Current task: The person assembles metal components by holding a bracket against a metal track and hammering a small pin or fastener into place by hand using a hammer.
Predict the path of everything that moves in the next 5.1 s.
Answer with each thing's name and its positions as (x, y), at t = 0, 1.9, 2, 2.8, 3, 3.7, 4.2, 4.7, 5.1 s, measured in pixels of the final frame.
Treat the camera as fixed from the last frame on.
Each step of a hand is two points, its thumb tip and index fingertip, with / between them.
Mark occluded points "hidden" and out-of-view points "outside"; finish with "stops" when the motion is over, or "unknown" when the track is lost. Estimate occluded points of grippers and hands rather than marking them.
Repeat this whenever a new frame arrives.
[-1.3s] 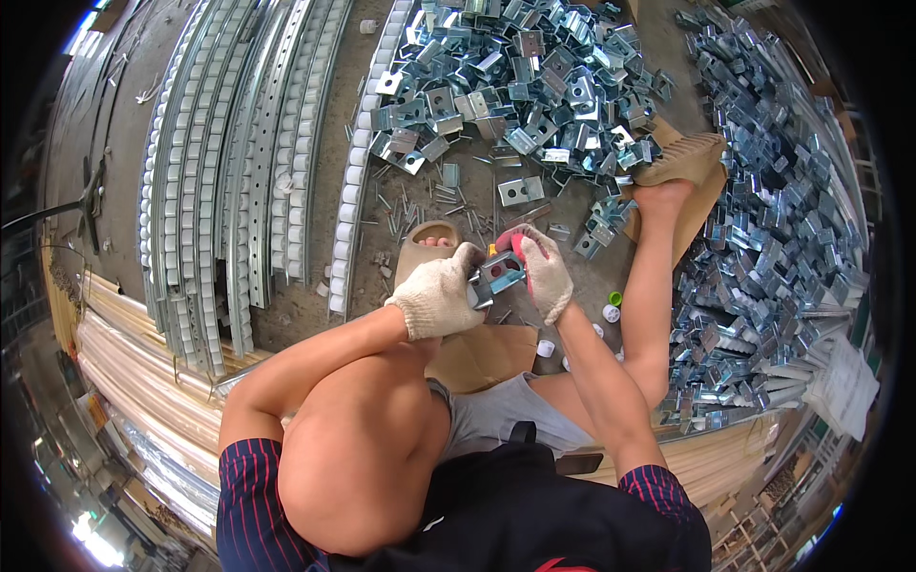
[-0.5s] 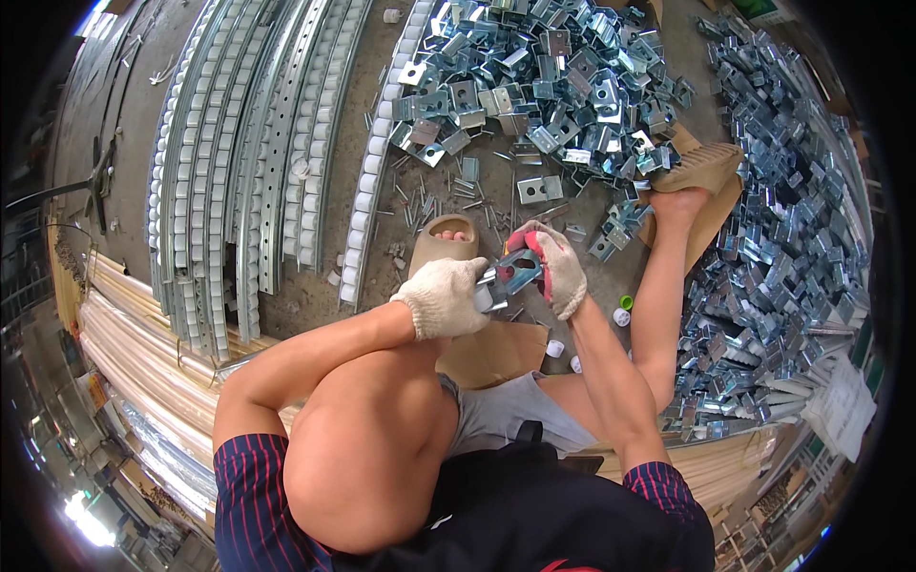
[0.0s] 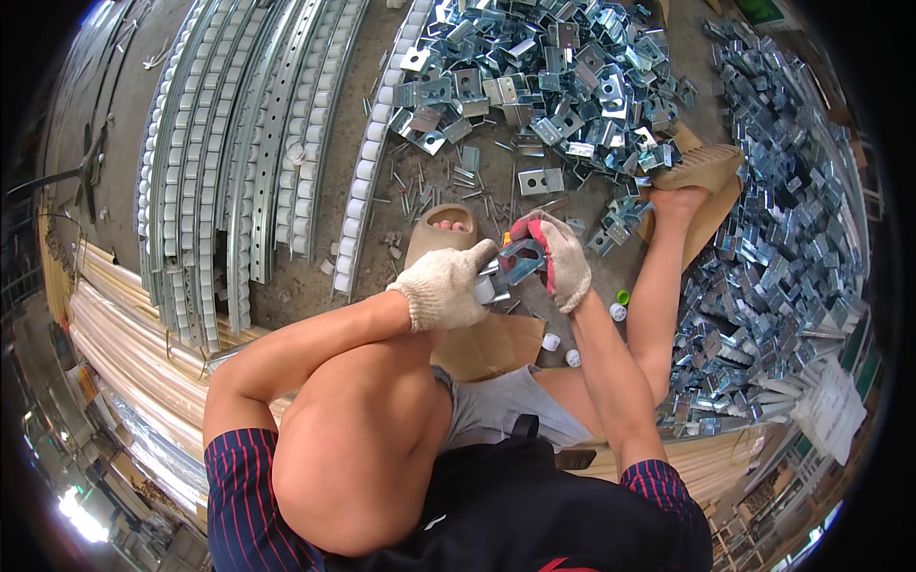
metal track with white rollers: (229, 356) (346, 291) (349, 289) (348, 283) (341, 289) (343, 287) (321, 307) (296, 325) (285, 330)
steel end bracket: (521, 262) (505, 310) (505, 310) (505, 310) (505, 310) (505, 310) (506, 306) (525, 267) (505, 255)
metal-handled hammer: hidden (532, 243) (521, 248) (507, 244) (531, 220) (553, 230) stops
left hand: (480, 306)/(485, 262) (474, 254)/(462, 220) (476, 253)/(464, 220) (471, 253)/(458, 217) (468, 253)/(456, 218) (472, 247)/(456, 211) (465, 274)/(454, 242) (471, 289)/(465, 243) (473, 296)/(469, 249)
right hand: (535, 223)/(517, 231) (559, 287)/(554, 252) (556, 285)/(551, 254) (547, 280)/(536, 248) (547, 277)/(540, 242) (564, 274)/(565, 246) (514, 338)/(515, 320) (535, 255)/(540, 262) (520, 226)/(522, 240)

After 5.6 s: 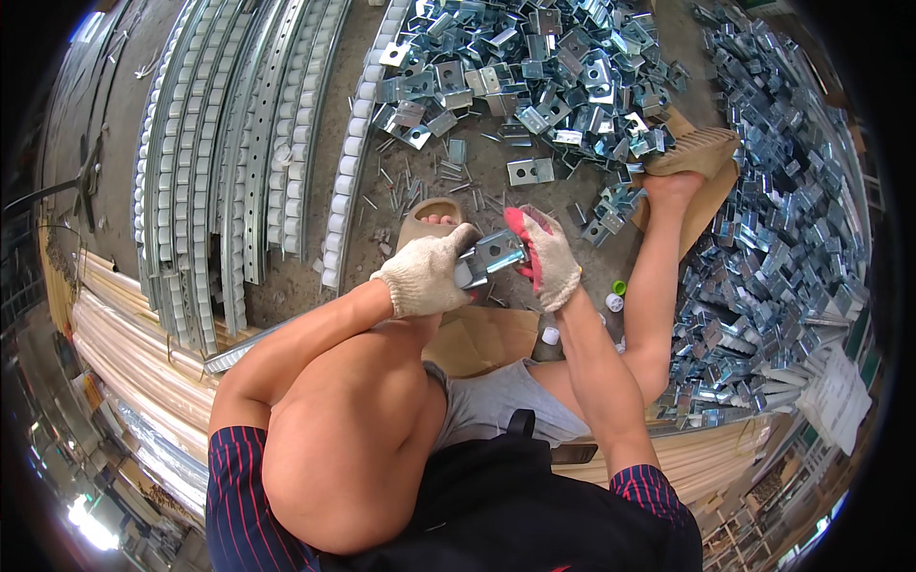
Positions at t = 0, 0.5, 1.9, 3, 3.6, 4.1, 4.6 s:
metal track with white rollers: (265, 337) (317, 309) (313, 314) (215, 361) (325, 302) (318, 297) (309, 305)
steel end bracket: (499, 252) (489, 254) (490, 259) (490, 268) (490, 238) (479, 228) (473, 239)
metal-handled hammer: (541, 226) (541, 226) (541, 226) (541, 226) (546, 227) (601, 242) (514, 268)
left hand: (470, 298)/(473, 244) (470, 292)/(475, 240) (465, 289)/(468, 248) (471, 295)/(477, 252) (469, 275)/(462, 230) (456, 263)/(453, 217) (461, 271)/(449, 221)
right hand: (520, 210)/(511, 218) (500, 226)/(502, 238) (502, 228)/(502, 231) (498, 237)/(501, 240) (541, 240)/(556, 230) (588, 266)/(598, 239) (544, 304)/(538, 260)

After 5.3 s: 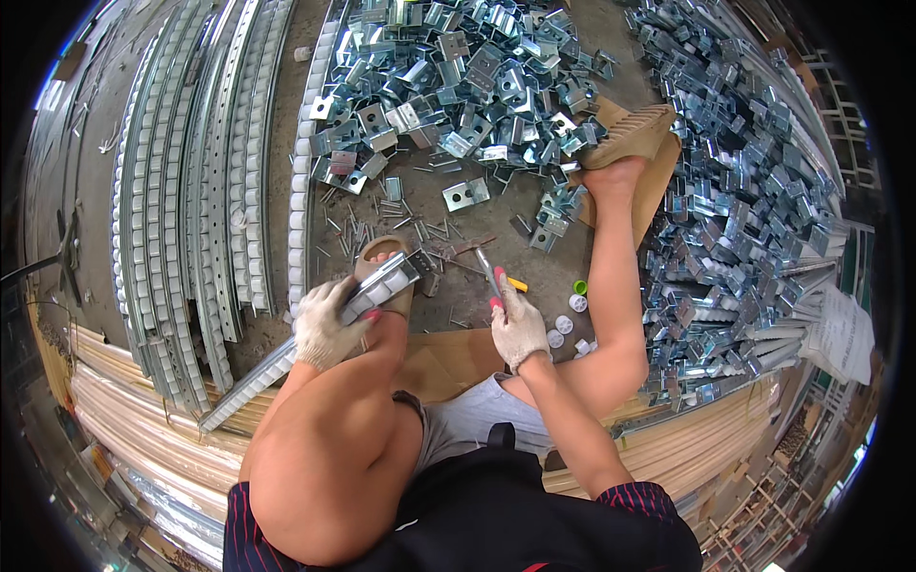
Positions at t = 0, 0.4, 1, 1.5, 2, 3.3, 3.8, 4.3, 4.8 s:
metal track with white rollers: (291, 353) (319, 327) (270, 317) (121, 383) (366, 265) (301, 348) (294, 359) (294, 359) (248, 415)
steel end bracket: (422, 265) (417, 258) (367, 222) (239, 364) (426, 189) (211, 440) (212, 437) (211, 441) (219, 443)
steel end bracket: hidden hidden (562, 218) (553, 231) (557, 218) (525, 219) stops
metal-handled hammer: (488, 272) (492, 248) (511, 258) stops
yellow-handled screwdriver: (510, 282) (510, 282) (510, 282) (510, 282) (510, 282) (483, 286) (438, 298) (423, 291) (438, 297)
white plastic roller: hidden hidden hidden hidden (312, 341) (417, 247) (439, 244) stops
left hand: (364, 316)/(350, 283) (267, 365)/(263, 365) (215, 350)/(221, 343) (32, 370)/(39, 346) (335, 349)/(313, 324) (413, 274)/(390, 246) (434, 272)/(409, 252) stops
right hand: (497, 306)/(500, 272) (509, 262)/(511, 248) (555, 218)/(570, 213) (556, 225)/(595, 218) (549, 220)/(555, 212) (515, 304)/(514, 273) (500, 313)/(498, 290) (493, 303)/(492, 282) (473, 330)/(477, 286)

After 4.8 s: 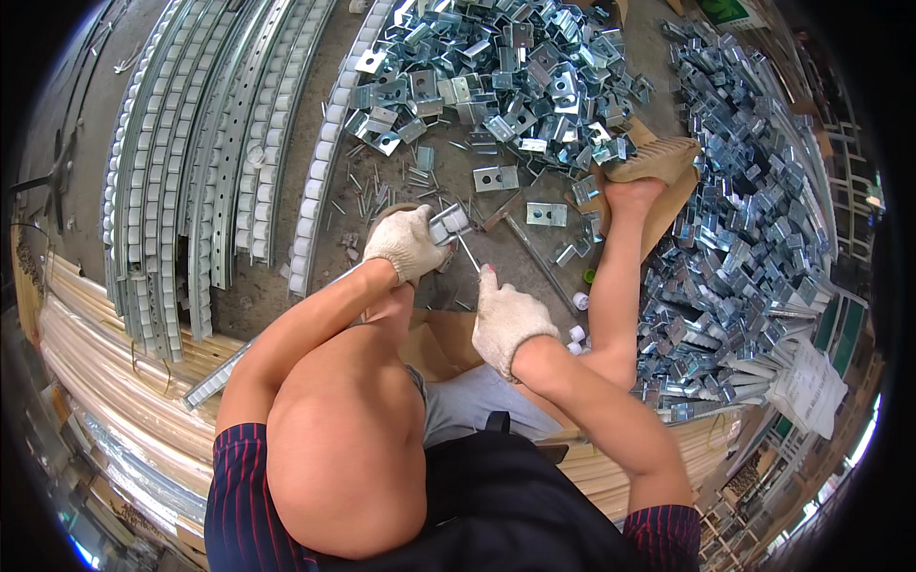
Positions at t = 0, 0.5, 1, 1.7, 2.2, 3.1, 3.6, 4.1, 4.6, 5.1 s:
metal track with white rollers: (229, 370) (215, 383) (207, 391) (208, 389) (209, 391) (206, 412) (204, 406) (208, 403) (211, 395) (214, 390)
yellow-handled screwdriver: (478, 269) (469, 277) (485, 260) (454, 278) (462, 272) (458, 271) (429, 262) (457, 268) (467, 280) (498, 284)
left hand: (446, 246)/(427, 225) (447, 242)/(431, 222) (443, 244)/(427, 225) (442, 239)/(428, 221) (443, 237)/(431, 214) (436, 230)/(421, 213) (434, 245)/(416, 211) stops
right hand: (487, 311)/(494, 269) (461, 307)/(475, 273) (491, 289)/(505, 269) (442, 298)/(445, 283) (456, 291)/(462, 279) (451, 281)/(439, 293) (420, 276)/(404, 282) (452, 272)/(435, 285) (462, 285)/(450, 301) (469, 298)/(473, 287)

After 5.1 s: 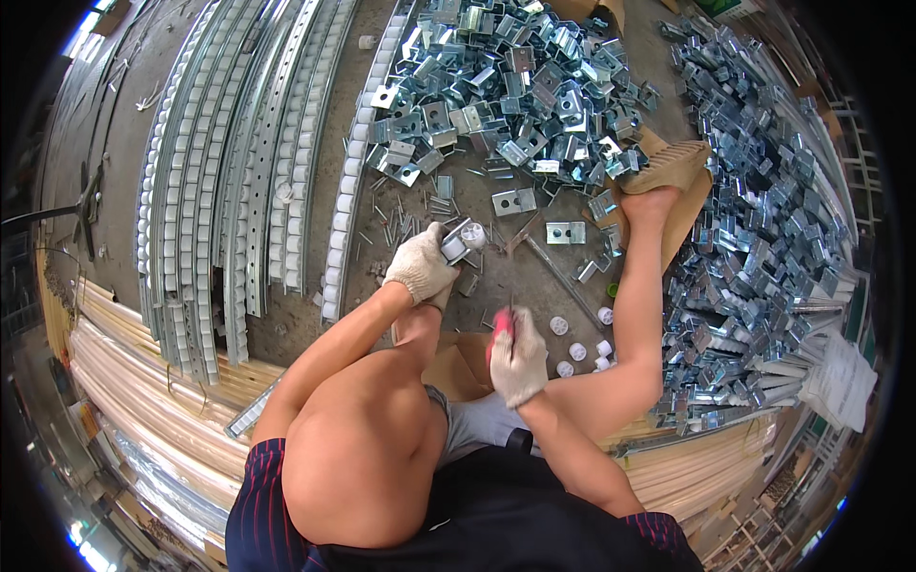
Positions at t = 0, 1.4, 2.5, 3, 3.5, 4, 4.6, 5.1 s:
metal track with white rollers: (250, 412) (247, 421) (388, 332) (389, 343) (399, 337) (246, 413) (250, 408) (242, 409)
steel end bracket: (565, 233) (565, 233) (505, 249) (505, 254) (505, 262) (490, 232) (484, 235) (485, 248)
metal-handled hammer: (555, 272) (555, 272) (555, 272) (555, 272) (555, 272) (555, 272) (543, 253) (540, 248)
yellow-handled screwdriver: (511, 305) (475, 299) stops
left hand: (453, 267)/(440, 236) (462, 280)/(443, 250) (477, 294)/(460, 259) (474, 304)/(469, 262) (484, 310)/(477, 267) (473, 275)/(467, 227) (465, 276)/(456, 237) (465, 288)/(461, 244)
right hand: (492, 319)/(496, 309) (559, 263)/(569, 240) (528, 216)/(513, 219) (525, 216)/(514, 217) (521, 225)/(508, 228) (537, 226)/(528, 240) (548, 276)/(555, 263) (549, 283)/(537, 263)

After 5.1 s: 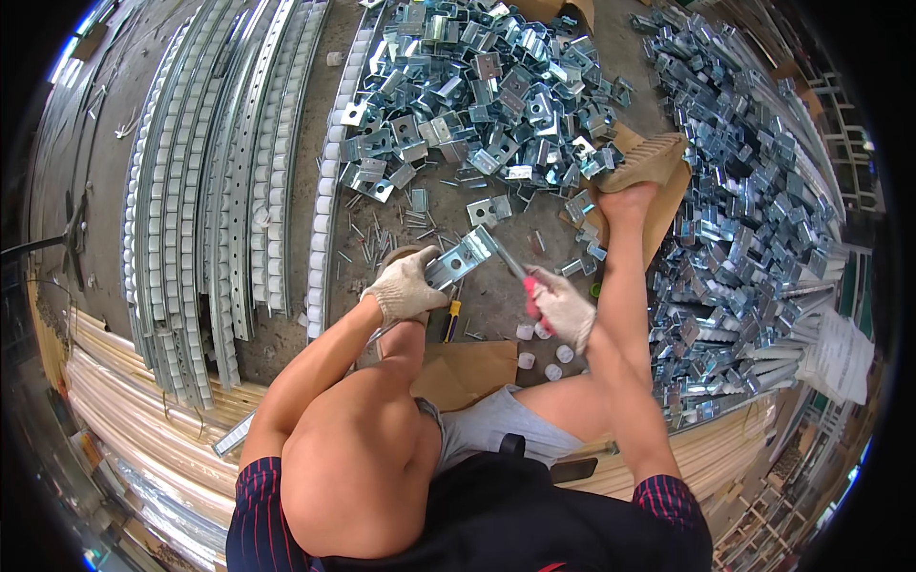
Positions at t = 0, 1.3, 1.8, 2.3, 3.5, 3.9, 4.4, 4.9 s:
metal track with white rollers: (236, 433) (243, 425) (251, 415) (268, 400) (321, 319) (290, 263) (248, 265) (695, 124)
steel end bracket: (222, 446) (213, 449) (210, 447) (209, 443) (190, 464) (62, 428) (37, 248) hidden
steel end bracket: (462, 259) (451, 270) (451, 268) (444, 269) (440, 227) (491, 197) (468, 300) (566, 358)
metal-handled hammer: (511, 262) (508, 274) (486, 301) (544, 264) hidden hidden (681, 340) (681, 340)
left hand: (445, 301)/(439, 256) (447, 309)/(418, 265) (444, 305)/(420, 264) (438, 307)/(420, 267) (305, 351)/(279, 329) (252, 291)/(238, 261) (315, 281)/(333, 251) (331, 262)/(319, 216)
right hand: (529, 289)/(516, 270) (534, 297)/(521, 268) (517, 307)/(506, 289) (551, 279)/(545, 254) (461, 217)/(460, 190) (502, 203)/(490, 179) (466, 313)/(459, 270) (586, 301)/(585, 285)

